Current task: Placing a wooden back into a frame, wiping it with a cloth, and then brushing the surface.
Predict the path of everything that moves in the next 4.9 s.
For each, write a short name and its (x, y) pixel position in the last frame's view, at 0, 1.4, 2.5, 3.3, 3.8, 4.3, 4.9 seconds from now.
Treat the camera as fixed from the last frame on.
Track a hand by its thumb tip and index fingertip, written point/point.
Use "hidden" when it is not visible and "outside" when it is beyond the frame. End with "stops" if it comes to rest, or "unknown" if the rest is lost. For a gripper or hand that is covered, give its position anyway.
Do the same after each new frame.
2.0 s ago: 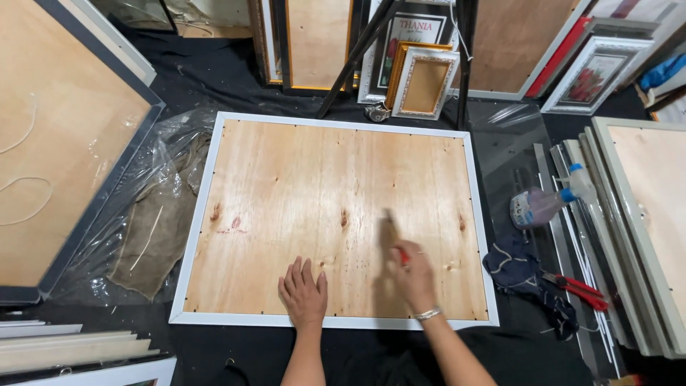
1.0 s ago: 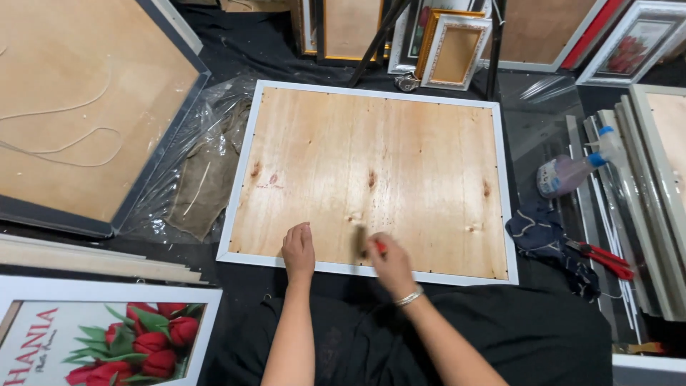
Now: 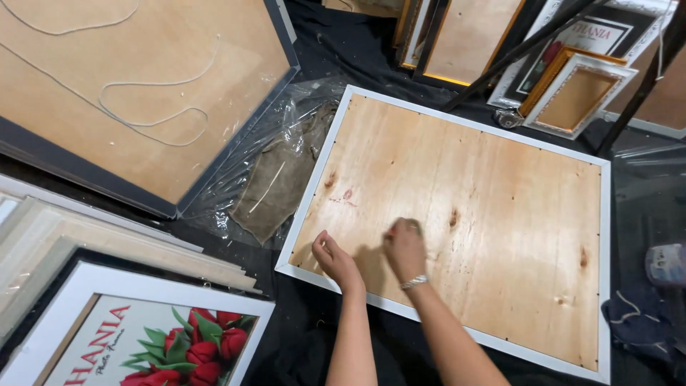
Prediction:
wide paintbrush with red-tipped wooden handle: (401, 228) (373, 144) (380, 90) (473, 150) (386, 216) (510, 269) (354, 264)
left hand: (326, 233)/(326, 229) (389, 224)/(367, 209) (397, 232)/(374, 208) (384, 219)/(367, 202) (322, 227)/(321, 217) (324, 225)/(326, 212) (308, 217)/(317, 210)
right hand: (388, 237)/(395, 230) (383, 135)/(380, 135) (377, 112)/(376, 98) (458, 168)/(457, 154) (410, 213)/(406, 213) (494, 290)/(500, 270) (367, 253)/(365, 252)

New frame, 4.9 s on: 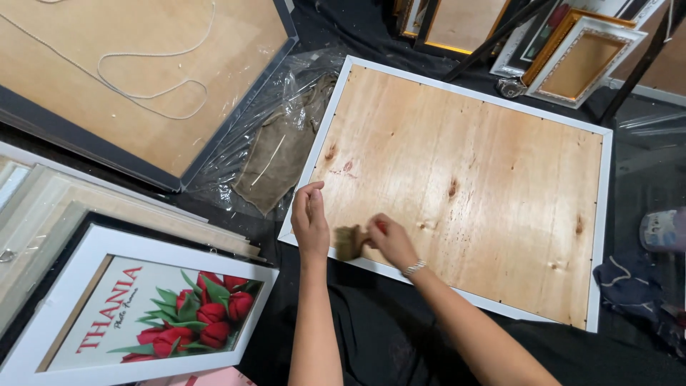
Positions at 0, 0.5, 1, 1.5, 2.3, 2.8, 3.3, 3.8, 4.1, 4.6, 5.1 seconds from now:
wide paintbrush with red-tipped wooden handle: (358, 238) (411, 256) (579, 304) (608, 247) (636, 172) (627, 145) (617, 242) (616, 264) (636, 268) (640, 153) (623, 150)
left hand: (314, 190)/(324, 184) (373, 208)/(375, 207) (442, 249)/(428, 234) (445, 255)/(427, 231) (445, 255)/(432, 225) stops
right hand: (370, 227)/(369, 227) (421, 250)/(419, 249) (593, 297)/(588, 295) (619, 249)/(615, 246) (642, 173)/(644, 171) (634, 143)/(635, 145) (629, 248)/(630, 248) (626, 267)/(622, 266) (657, 271)/(650, 271) (645, 161)/(648, 157) (633, 152)/(631, 150)

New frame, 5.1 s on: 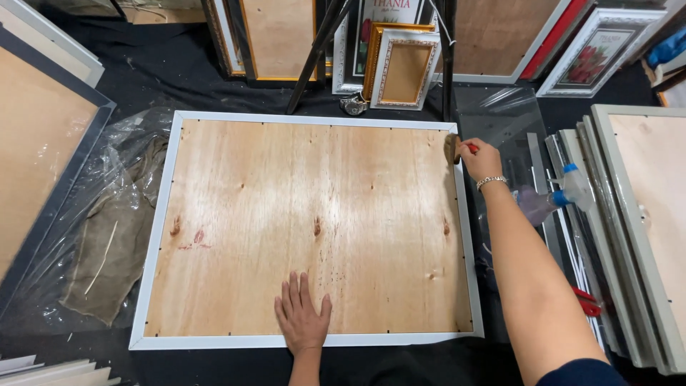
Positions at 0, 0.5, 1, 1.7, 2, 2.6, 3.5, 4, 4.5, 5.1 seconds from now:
wide paintbrush with red-tipped wooden handle: (458, 148) (481, 267) (492, 325) (395, 352) (353, 362) (254, 375) (136, 361) (122, 360) (139, 323) (150, 250)
left hand: (327, 298)/(301, 274) (328, 301)/(301, 278) (320, 305)/(305, 280) (286, 332)/(284, 318) (273, 330)/(272, 318) (221, 337)/(221, 327) (139, 381)/(146, 364) (156, 368)/(161, 362) (118, 347)/(118, 344) (165, 316)/(145, 319)
right hand: (464, 148)/(464, 146) (493, 272)/(493, 266) (501, 327)/(496, 323) (406, 360)/(404, 347) (349, 366)/(350, 352) (264, 380)/(268, 368) (136, 361)/(140, 350) (91, 365)/(105, 349) (143, 322)/(149, 302) (155, 248)/(162, 235)

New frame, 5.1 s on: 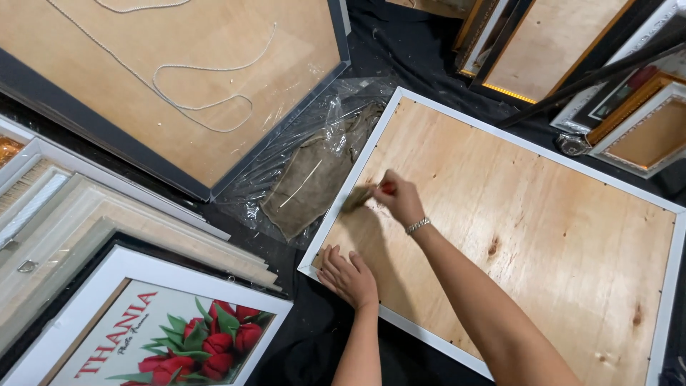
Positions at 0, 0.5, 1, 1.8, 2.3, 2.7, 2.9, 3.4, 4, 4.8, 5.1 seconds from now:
wide paintbrush with red-tipped wooden handle: (366, 194) (385, 145) (383, 144) (515, 154) (620, 189) (630, 190) (517, 144) (425, 113) (406, 118) (363, 245) (530, 267)
left hand: (351, 252)/(337, 246) (355, 250)/(332, 241) (360, 250)/(334, 240) (358, 252)/(335, 242) (359, 252)/(335, 244) (361, 250)/(335, 242) (361, 252)/(336, 243) (361, 251)/(336, 241) (362, 247)/(335, 237) (349, 253)/(348, 237) (388, 259)/(387, 251)
right hand: (371, 194)/(378, 186) (391, 150)/(401, 147) (383, 146)/(388, 141) (513, 176)/(518, 166) (622, 197)/(626, 200) (634, 198)/(637, 206) (510, 152)/(514, 155) (417, 125)/(425, 125) (407, 133)/(410, 127) (362, 262)/(364, 257) (528, 274)/(526, 269)

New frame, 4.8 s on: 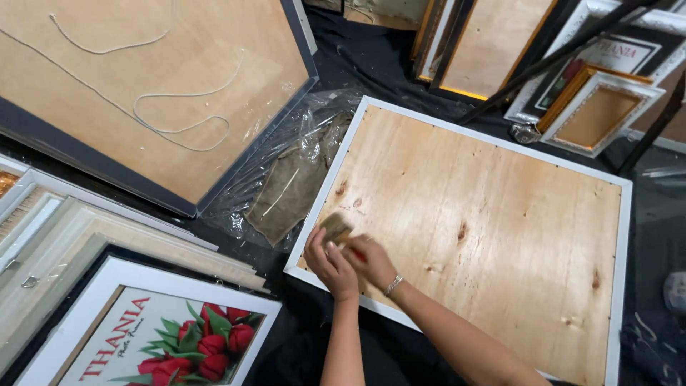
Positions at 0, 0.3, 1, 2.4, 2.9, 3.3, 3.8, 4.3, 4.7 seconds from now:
wide paintbrush with red-tipped wooden handle: (342, 235) (483, 235) (524, 264) (649, 285) (656, 301) stops
small dark navy cloth: (654, 335) (654, 335) (654, 335) (654, 335) outside (613, 297) (609, 284) (609, 301) (490, 283)
left hand: (328, 242)/(327, 229) (364, 244)/(363, 237) (380, 270)/(372, 257) (445, 312)/(426, 275) stops
right hand: (344, 252)/(345, 247) (493, 247)/(492, 243) (531, 297)/(527, 284) (662, 327)/outside (673, 327)/outside (608, 327)/(614, 301) (622, 287)/(629, 268) (628, 312)/(632, 294) (505, 288)/(501, 265)

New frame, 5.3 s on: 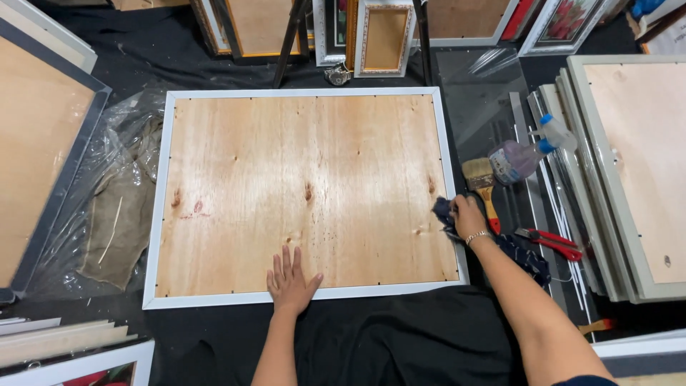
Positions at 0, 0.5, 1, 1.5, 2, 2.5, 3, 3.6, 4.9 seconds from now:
small dark navy cloth: (445, 211) (452, 267) (371, 283) (404, 283) (374, 291) (323, 296) (443, 279) (291, 293) (250, 286)
left hand: (320, 272)/(297, 249) (319, 272)/(295, 249) (319, 275)/(296, 251) (314, 270)/(295, 252) (303, 266)/(295, 252) (302, 266)/(295, 252) (306, 264)/(296, 251) (272, 273)/(275, 271) (268, 280)/(269, 271)
right hand: (451, 212)/(453, 206) (459, 275)/(460, 264) (373, 291)/(370, 275) (413, 284)/(401, 276) (380, 289)/(369, 281) (327, 299)/(321, 289) (443, 271)/(436, 272) (300, 301)/(291, 291) (358, 270)/(360, 265)

